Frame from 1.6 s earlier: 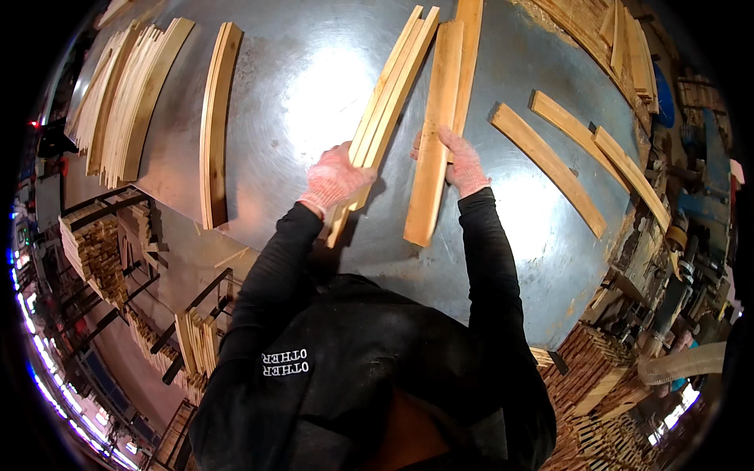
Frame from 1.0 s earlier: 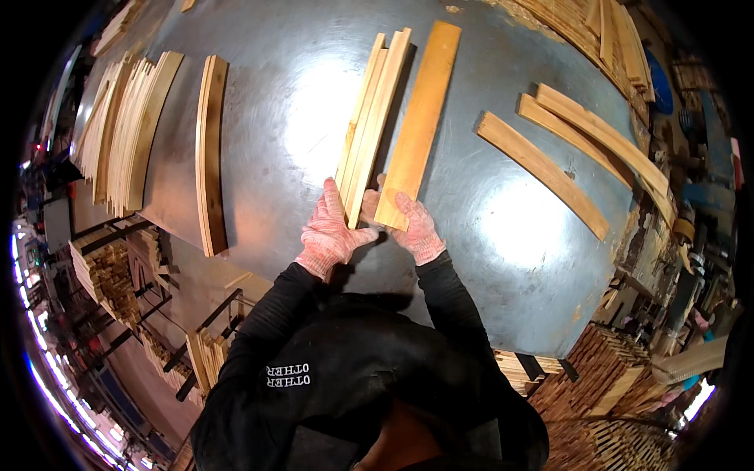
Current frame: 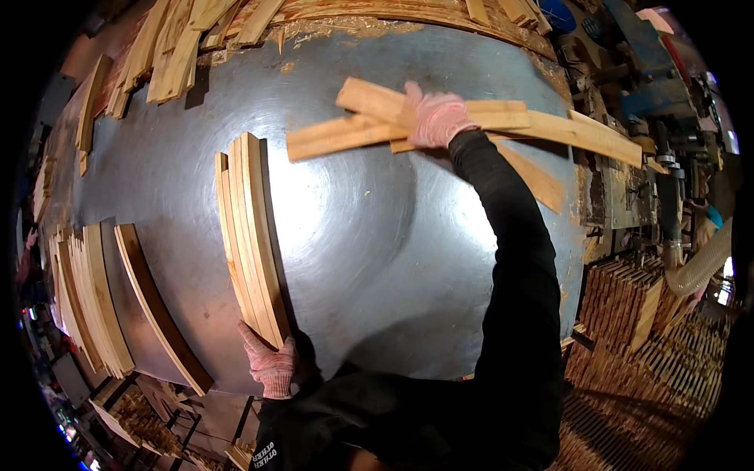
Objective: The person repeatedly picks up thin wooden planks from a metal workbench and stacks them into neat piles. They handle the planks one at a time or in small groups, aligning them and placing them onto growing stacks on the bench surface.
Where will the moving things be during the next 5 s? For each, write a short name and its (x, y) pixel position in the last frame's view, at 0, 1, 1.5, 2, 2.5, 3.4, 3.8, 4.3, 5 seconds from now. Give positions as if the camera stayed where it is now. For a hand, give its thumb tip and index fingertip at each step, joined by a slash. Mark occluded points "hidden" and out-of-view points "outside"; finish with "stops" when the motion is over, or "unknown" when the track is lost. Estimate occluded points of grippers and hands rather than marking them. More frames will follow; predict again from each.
bundle of pale wooden planks: (249, 241) (222, 261) (226, 260) (235, 265) (229, 273) (226, 265) (222, 262) (201, 279) (92, 135)
thin wooden plank: (454, 135) (434, 242) stops
loose bunch of wooden planks: (406, 127) (488, 288) (274, 419) (211, 326) (219, 397) (220, 365) (251, 375) (188, 353) (161, 211)
left hand: (286, 341)/(236, 324) (263, 344)/(220, 329) (270, 341)/(222, 333) (289, 350)/(234, 334) (263, 355)/(233, 320) (254, 348)/(215, 324) (263, 345)/(217, 327) (241, 357)/(208, 331) (98, 151)/(92, 156)
right hand: (412, 132)/(413, 98) (480, 255)/(483, 211) (348, 173)/(317, 176) (281, 205)/(271, 208) (326, 247)/(309, 240) (299, 241)/(324, 209) (312, 198)/(340, 188) (262, 262)/(283, 212) (277, 285)/(278, 246)

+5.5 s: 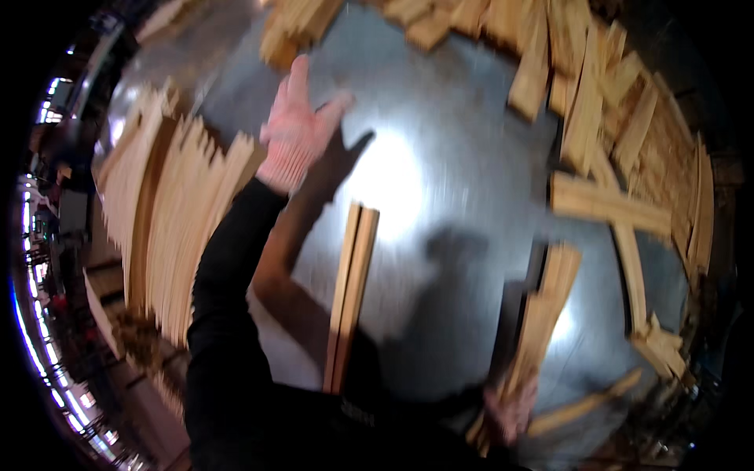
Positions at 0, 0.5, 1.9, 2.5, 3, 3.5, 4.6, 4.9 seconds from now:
thin wooden plank: (583, 404) (583, 404) (591, 402) (585, 420) (622, 366) (576, 376) hidden hidden
loose bunch of wooden planks: (536, 330) (393, 308) hidden hidden hidden hidden hidden hidden
narrow stack of wooden planks: (351, 294) (352, 287) (371, 305) stops
loose bunch of wooden planks: hidden hidden (556, 286) (677, 333) (651, 334) (508, 373) (414, 371) (438, 382)
left hand: (342, 113)/(297, 73) (358, 359)/(326, 319) (481, 329)/(517, 299) (668, 339)/(681, 308) (645, 348)/(651, 324) (491, 417)/(487, 388) (412, 393)/(402, 376) (418, 402)/(410, 384)
right hand: (493, 390)/(537, 372) (367, 343)/(395, 319) (584, 390)/(609, 398) (574, 432)/(581, 424) (645, 346)/(649, 335) (544, 416)/(568, 392) (492, 403)/(492, 381) (436, 403)/(485, 360)

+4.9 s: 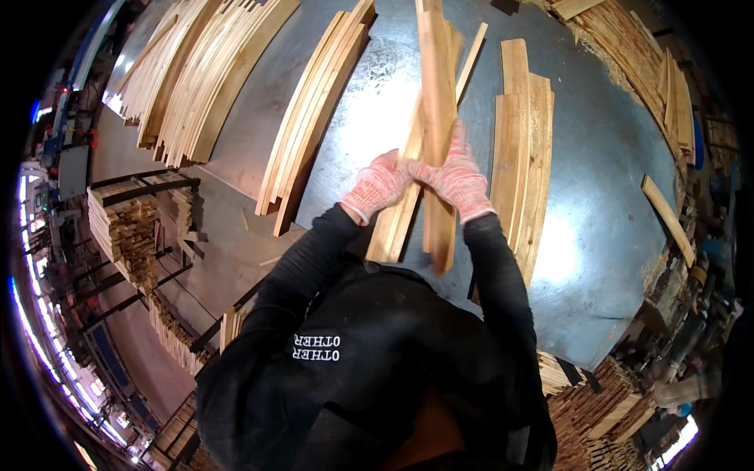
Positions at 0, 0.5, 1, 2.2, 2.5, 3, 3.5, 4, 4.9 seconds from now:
narrow stack of wooden planks: (312, 112) (323, 95) (329, 101) (326, 137) stops
loose bunch of wooden planks: (426, 141) (424, 136) (352, 101) hidden hidden hidden hidden hidden hidden
bundle of pale wooden planks: (518, 165) (518, 165) (518, 165) (450, 165) (454, 159) (458, 150) (451, 129) (462, 115) (420, 156)
thin wooden plank: hidden hidden hidden (597, 126) (597, 126) (597, 126) (597, 126) (550, 32) (548, 199)
left hand: (409, 160)/(401, 161) (318, 140)/(282, 118) (332, 163)/(290, 128) (445, 170)/(441, 168) (424, 154)/(438, 162) (436, 196)/(439, 198) (416, 182)/(446, 191) (420, 197)/(426, 199) (401, 200)/(396, 196)
right hand: (427, 158)/(470, 128) (426, 124)/(408, 122) (363, 108)/(400, 93) (468, 193)/(477, 173) (445, 227)/(452, 202) (447, 217)/(446, 199) (554, 104)/(586, 92) (550, 99)/(575, 86) (531, 230)/(534, 214)

